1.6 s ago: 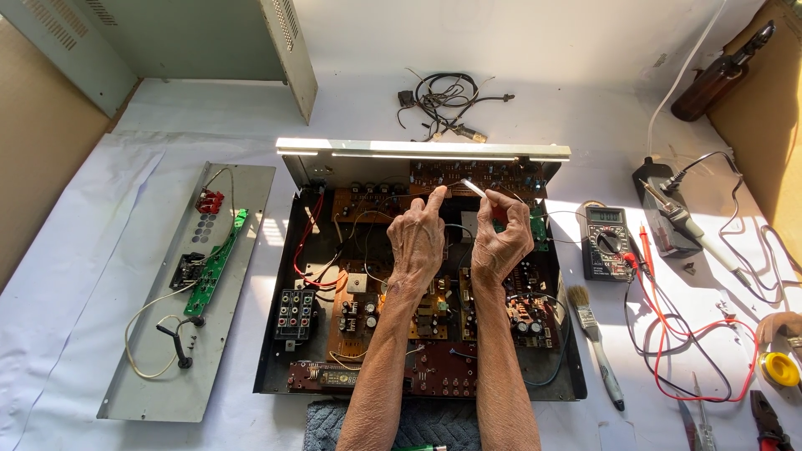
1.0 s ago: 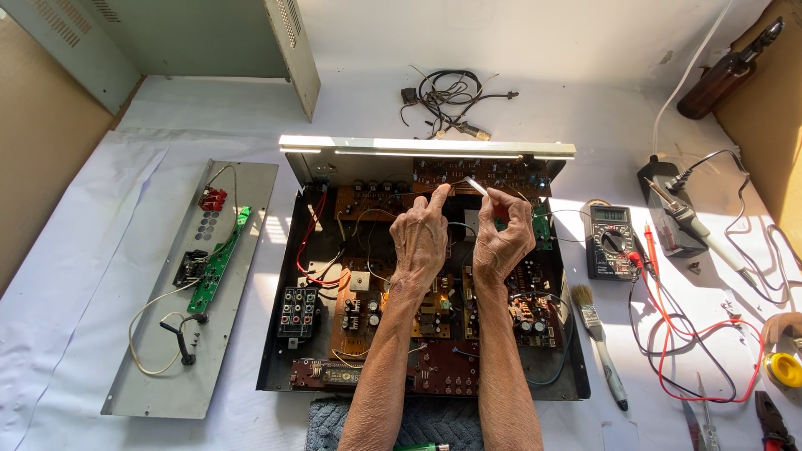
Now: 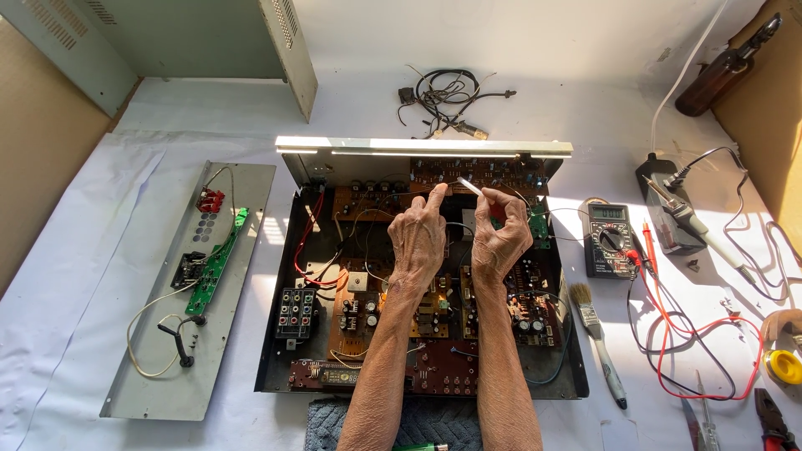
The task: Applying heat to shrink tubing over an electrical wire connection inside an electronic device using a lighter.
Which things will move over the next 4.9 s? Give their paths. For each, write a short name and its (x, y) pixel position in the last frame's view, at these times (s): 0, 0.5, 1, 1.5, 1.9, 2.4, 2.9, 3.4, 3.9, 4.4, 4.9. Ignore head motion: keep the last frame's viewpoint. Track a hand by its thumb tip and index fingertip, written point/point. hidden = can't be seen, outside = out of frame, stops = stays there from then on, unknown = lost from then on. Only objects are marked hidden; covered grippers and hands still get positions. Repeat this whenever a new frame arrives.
thin silver cutter blade: (472, 188) (474, 189) (474, 189) (475, 189) (476, 189) (475, 187) (479, 189) (480, 189) (485, 187) (491, 182) (474, 187)
right hand: (481, 193)/(485, 189) (483, 197)/(487, 191) (483, 198)/(486, 192) (484, 197)/(487, 192) (485, 196)/(488, 191) (481, 194)/(484, 187) (486, 194)/(489, 188) (488, 193)/(491, 188) (497, 192)/(497, 187) (504, 193)/(505, 186) (484, 193)/(487, 188)

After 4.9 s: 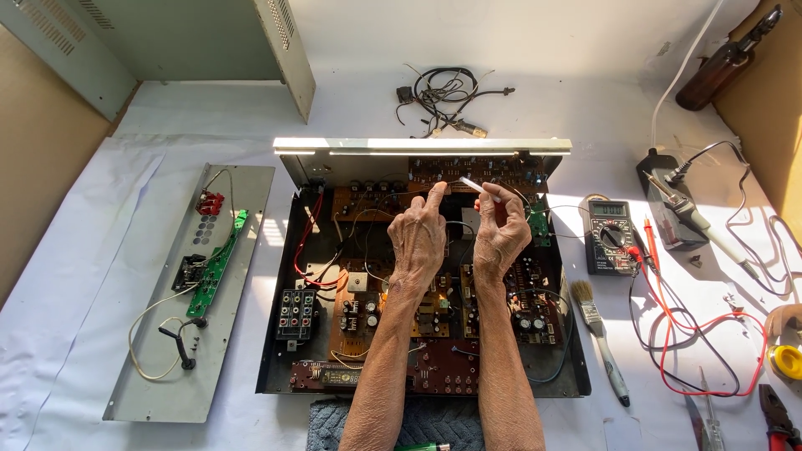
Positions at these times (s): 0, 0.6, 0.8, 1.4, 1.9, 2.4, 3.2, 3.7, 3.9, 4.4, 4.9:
thin silver cutter blade: (474, 185) (484, 178) (487, 177) (486, 173) (478, 185) (474, 187) (474, 188) (476, 188) (476, 188) (478, 188) (494, 184)
right hand: (483, 191)/(486, 186) (498, 191)/(501, 184) (500, 190)/(503, 183) (498, 188)/(501, 181) (487, 190)/(490, 183) (483, 192)/(486, 186) (481, 191)/(483, 187) (480, 190)/(483, 186) (483, 192)/(485, 186) (489, 192)/(489, 186) (513, 192)/(511, 185)

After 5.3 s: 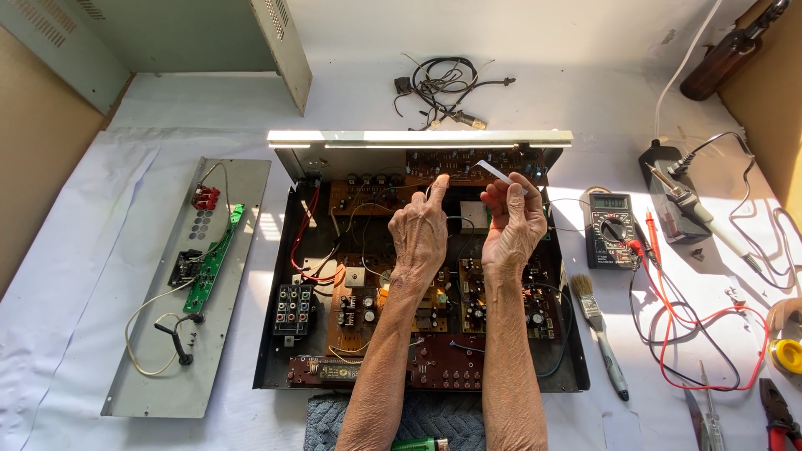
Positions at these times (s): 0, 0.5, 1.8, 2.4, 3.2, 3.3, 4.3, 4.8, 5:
thin silver cutter blade: (495, 172) (480, 182) (482, 181) (481, 180) (485, 177) (489, 175) (718, 450) outside outside
green lighter: (420, 445) (420, 445) (420, 445) (420, 445) (420, 445) (420, 445) (420, 445) (423, 449) outside
left hand: (431, 210)/(443, 175) (432, 210)/(443, 174) (431, 210)/(442, 174) (429, 203)/(435, 172) (430, 201)/(435, 176) (430, 202)/(434, 176) (428, 207)/(435, 190) stops
right hand: (516, 185)/(513, 177) (506, 183)/(497, 187) (499, 183)/(503, 181) (500, 182)/(503, 181) (506, 183)/(507, 180) (511, 183)/(511, 179) (643, 370)/(648, 371) (432, 448)/(436, 421) outside/(425, 441)

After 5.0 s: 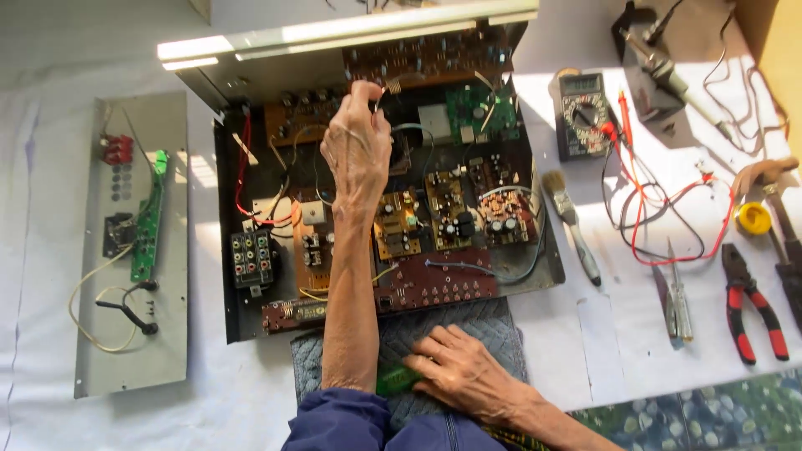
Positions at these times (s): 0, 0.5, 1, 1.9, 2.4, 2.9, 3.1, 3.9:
green lighter: (401, 378) (442, 179) (324, 79) (334, 93) (347, 102) (357, 105) stops
thin white wire: (385, 85) (382, 89) (376, 97) (398, 70) (427, 34) (407, 47) (398, 54) (391, 64)
left hand: (377, 112)/(374, 97) (356, 102)/(357, 91) (326, 83)/(323, 54) (360, 86)/(358, 83) (366, 76)/(380, 116) (383, 92)/(378, 120) (388, 84)/(378, 118) (383, 92)/(380, 117)
right hand: (408, 381)/(408, 359) (461, 175)/(456, 165) (391, 82)/(383, 79) (469, 70)/(439, 58) (506, 63)/(476, 46) (493, 68)/(457, 55) (476, 71)/(443, 59) (456, 70)/(423, 64)

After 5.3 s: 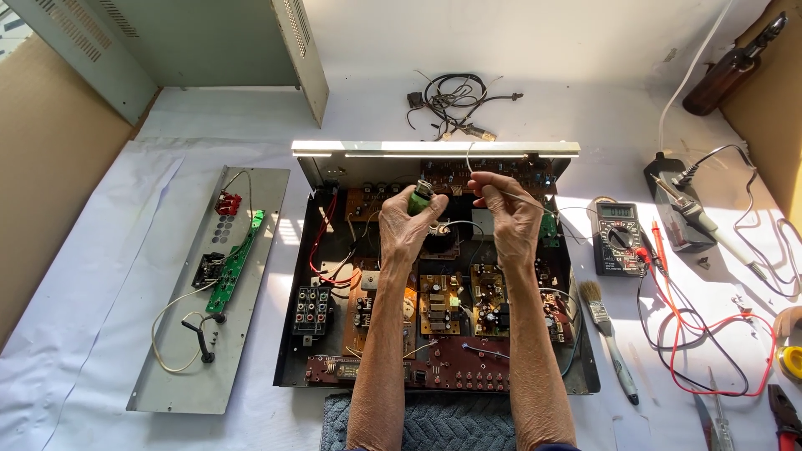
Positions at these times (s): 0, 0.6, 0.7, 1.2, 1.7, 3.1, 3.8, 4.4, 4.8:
green lighter: (420, 199) (428, 210) (423, 209) (417, 207) (404, 204) (415, 202) (414, 202) (409, 204) (404, 204)
thin white wire: (470, 163) (460, 163) (454, 161) (438, 161) (432, 173) (439, 187) stops
left hand: (444, 197)/(435, 205) (446, 194)/(452, 193) (441, 195)/(447, 191) (432, 197)/(440, 195) (427, 193)/(430, 196) (424, 207)/(416, 209) (422, 204)/(416, 205) (416, 202)/(413, 208) (414, 202)/(409, 213)
right hand: (483, 183)/(474, 177) (454, 196)/(451, 176) (446, 200)/(444, 180) (431, 208)/(431, 184) (506, 184)/(517, 158) (519, 178)/(515, 167) (587, 251)/(591, 245) (666, 396)/(671, 388) (740, 422)/(744, 420)

